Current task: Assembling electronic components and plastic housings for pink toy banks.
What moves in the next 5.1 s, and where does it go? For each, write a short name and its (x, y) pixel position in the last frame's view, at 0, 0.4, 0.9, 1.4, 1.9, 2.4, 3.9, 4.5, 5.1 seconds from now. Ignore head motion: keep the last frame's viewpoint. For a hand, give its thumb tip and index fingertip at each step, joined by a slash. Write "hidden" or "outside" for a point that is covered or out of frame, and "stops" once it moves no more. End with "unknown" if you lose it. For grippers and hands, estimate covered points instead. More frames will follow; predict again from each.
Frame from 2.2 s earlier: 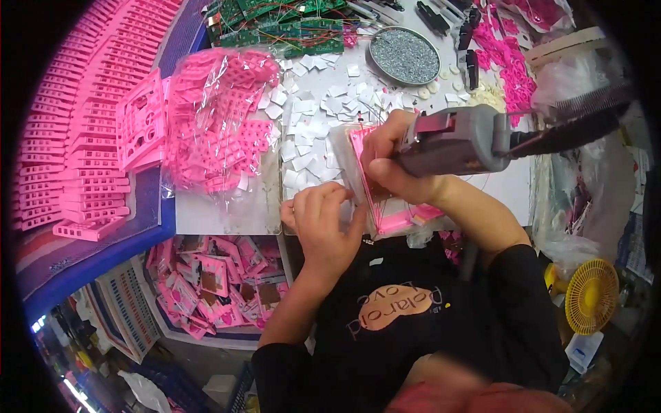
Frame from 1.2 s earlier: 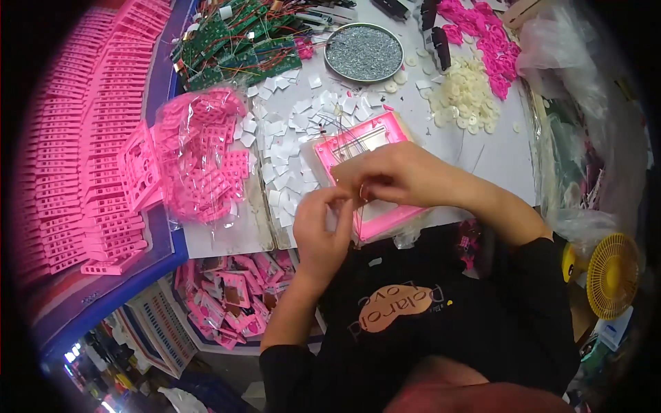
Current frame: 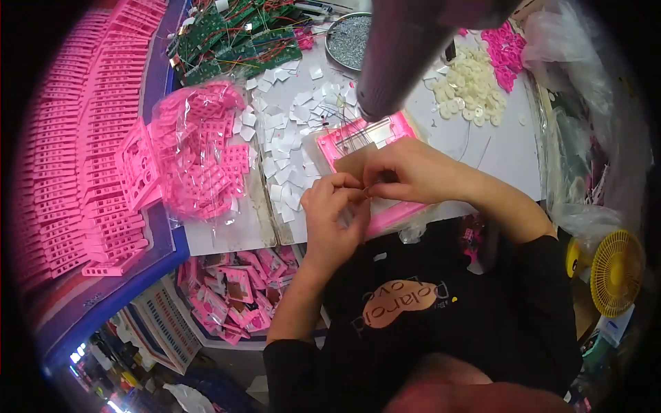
left hand: (366, 205)/(361, 199) (363, 198)/(359, 196) (369, 197)/(366, 195) (367, 201)/(364, 198) (371, 212)/(373, 202) (348, 233)/(342, 231) (399, 228)/(403, 215) (398, 232)/(420, 210) (404, 229)/(425, 207)
right hand: (377, 195)/(375, 188) (377, 192)/(367, 177) (387, 198)/(384, 188) (392, 214)/(385, 203) (392, 219)/(386, 210) (395, 220)/(381, 210) (435, 215)/(432, 209) (431, 208)/(428, 198) (369, 139)/(379, 128)

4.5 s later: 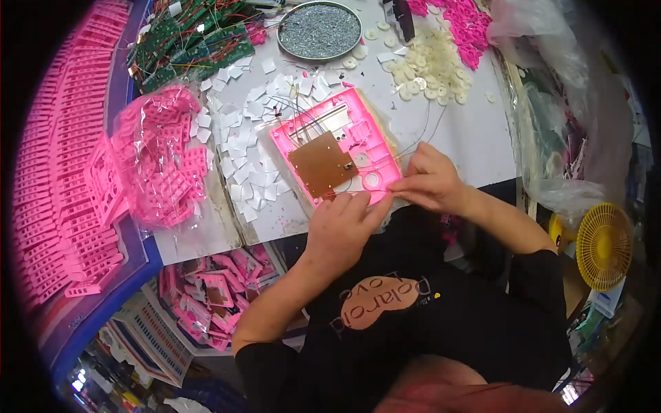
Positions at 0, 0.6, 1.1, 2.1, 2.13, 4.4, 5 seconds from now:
left hand: (364, 222)/(384, 197) (370, 218)/(390, 193) (308, 128)/(301, 121) (311, 139)/(307, 137) (311, 140)/(307, 137) (328, 130)/(323, 128) (324, 130)/(324, 129)
right hand: (397, 194)/(392, 184) (325, 128)/(336, 116) (335, 167)/(326, 153) (339, 126)/(337, 118) (338, 126)/(337, 118) (362, 145)/(356, 139) (357, 142)/(341, 128)

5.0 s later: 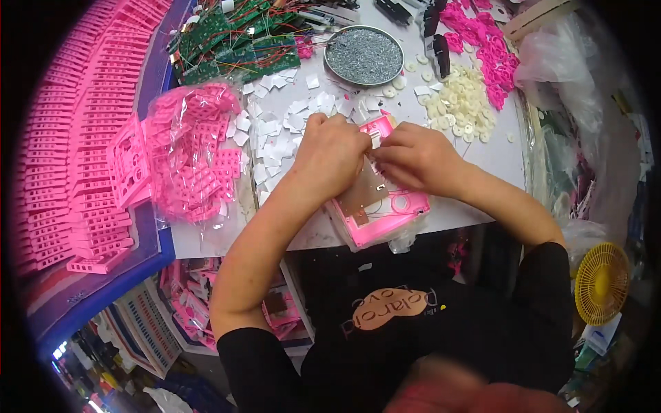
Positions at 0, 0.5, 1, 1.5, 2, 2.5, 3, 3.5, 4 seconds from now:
left hand: (358, 152)/(358, 151) (365, 157)/(359, 153) (362, 156)/(355, 152) (360, 156)/(358, 151) (361, 154)/(354, 155) (353, 152)/(349, 146) (357, 162)/(356, 155) (338, 144)/(334, 143) (293, 195)/(291, 188)
right hand: (389, 168)/(376, 153) (393, 161)/(384, 148) (400, 163)/(390, 151) (388, 176)/(373, 163) stops

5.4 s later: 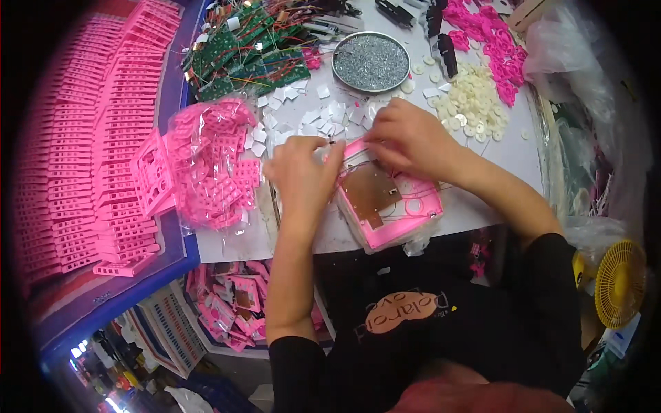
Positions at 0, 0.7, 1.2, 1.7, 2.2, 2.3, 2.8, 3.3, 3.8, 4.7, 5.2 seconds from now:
gray electric screwdriver: (513, 15) (513, 15) (513, 15) (513, 15) (513, 15) (513, 15) (513, 15) (513, 15) (518, 30) (525, 62) (528, 183)
black and gray plastic mechanism: hidden (400, 10) (353, 64) (377, 188) (380, 191) (379, 195) (370, 194) (369, 194) (375, 194) (389, 178) (373, 182)
left hand: (331, 155)/(325, 151) (363, 172)/(364, 170) (345, 175)/(342, 171) (350, 173)/(349, 169) (360, 181)/(370, 171) (362, 186)/(370, 175) (358, 187)/(364, 176) (363, 182)/(360, 178) (366, 180)/(362, 179) (382, 168)/(376, 163) (380, 205)/(375, 194)
right hand: (379, 151)/(376, 141) (387, 129)/(376, 108) (394, 79)/(387, 51) (393, 201)/(370, 171) (403, 199)/(371, 170) (406, 200)/(373, 177) (396, 201)/(370, 176) (395, 198)/(379, 183) (394, 205)/(378, 167) (455, 94)/(435, 55) (406, 229)/(407, 186)

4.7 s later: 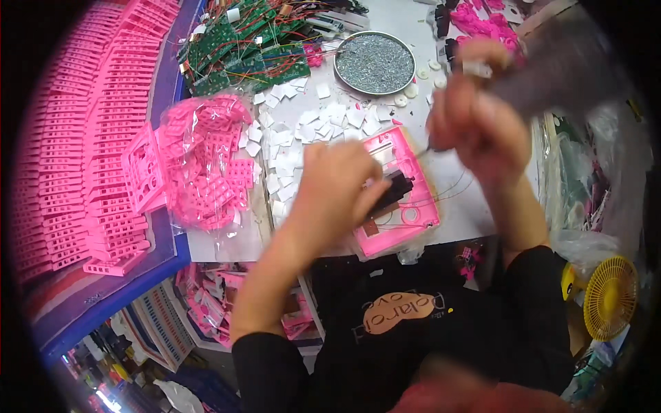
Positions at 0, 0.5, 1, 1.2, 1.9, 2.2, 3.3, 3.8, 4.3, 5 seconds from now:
gray electric screwdriver: (537, 77) (527, 212) (492, 189) (490, 188) outside outside (506, 21) (542, 105) (513, 98) outside
black and gray plastic mechanism: (388, 192) (372, 195) (366, 204) (363, 204) (360, 191) (358, 163) (371, 152) (371, 152) (371, 152) (365, 156)
left hand: (379, 177)/(374, 172) (375, 215)/(371, 205) (368, 220)/(354, 195) (367, 218)/(355, 197) (362, 204)/(343, 181) (366, 203)/(347, 173) (371, 65)/(363, 68) (384, 162)/(382, 158) (378, 165)/(365, 146) (352, 180)/(341, 156)
right hand: (469, 113)/(449, 67) (408, 255)/(411, 212) (374, 214)/(383, 180) (371, 213)/(379, 182) (397, 197)/(368, 165) (370, 147)/(376, 132) (469, 9)/outside (443, 120)/(440, 73) (392, 122)/(402, 85) (399, 41)/(385, 25)

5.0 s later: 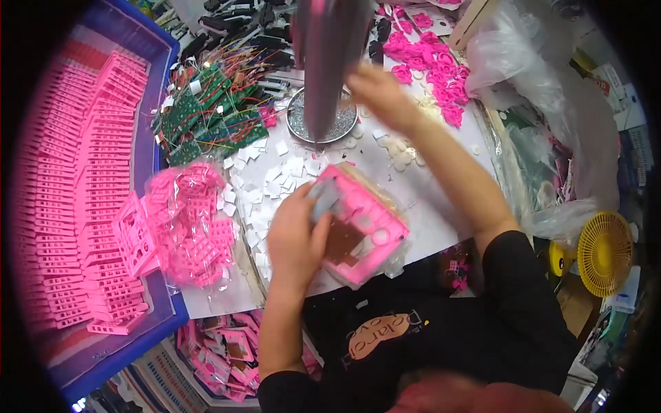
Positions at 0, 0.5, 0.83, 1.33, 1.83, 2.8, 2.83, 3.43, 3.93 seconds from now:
pink housing with brown circuit board: (349, 225) (212, 373) hidden hidden hidden hidden hidden hidden hidden
magenta plastic knob: hidden (461, 75) (369, 222) (360, 224) (365, 222) (374, 226) (374, 226) (374, 226) hidden
pink panel with keypad holes: (134, 234) (134, 234) (134, 234) (134, 234) (138, 220) (313, 217) (309, 220) (302, 211) (316, 217)
Hello Kitty printed card: hidden hidden hidden hidden hidden hidden hidden (530, 165) (314, 238)
left hand: (321, 221)/(309, 202) (211, 383)/(193, 376) (379, 271)/(371, 241) (356, 291)/(355, 244) (149, 229)/(116, 236) (293, 247)/(247, 209) (286, 246)/(243, 208) (278, 250)/(277, 229) (281, 262)/(285, 228)
right hand: (342, 90)/(330, 77) (451, 72)/(452, 72) (373, 212)/(378, 204) (365, 214)/(366, 205) (374, 216)/(369, 206) (467, 123)/(461, 100) (482, 100)/(483, 84) (555, 140)/(547, 137) (373, 213)/(358, 134)

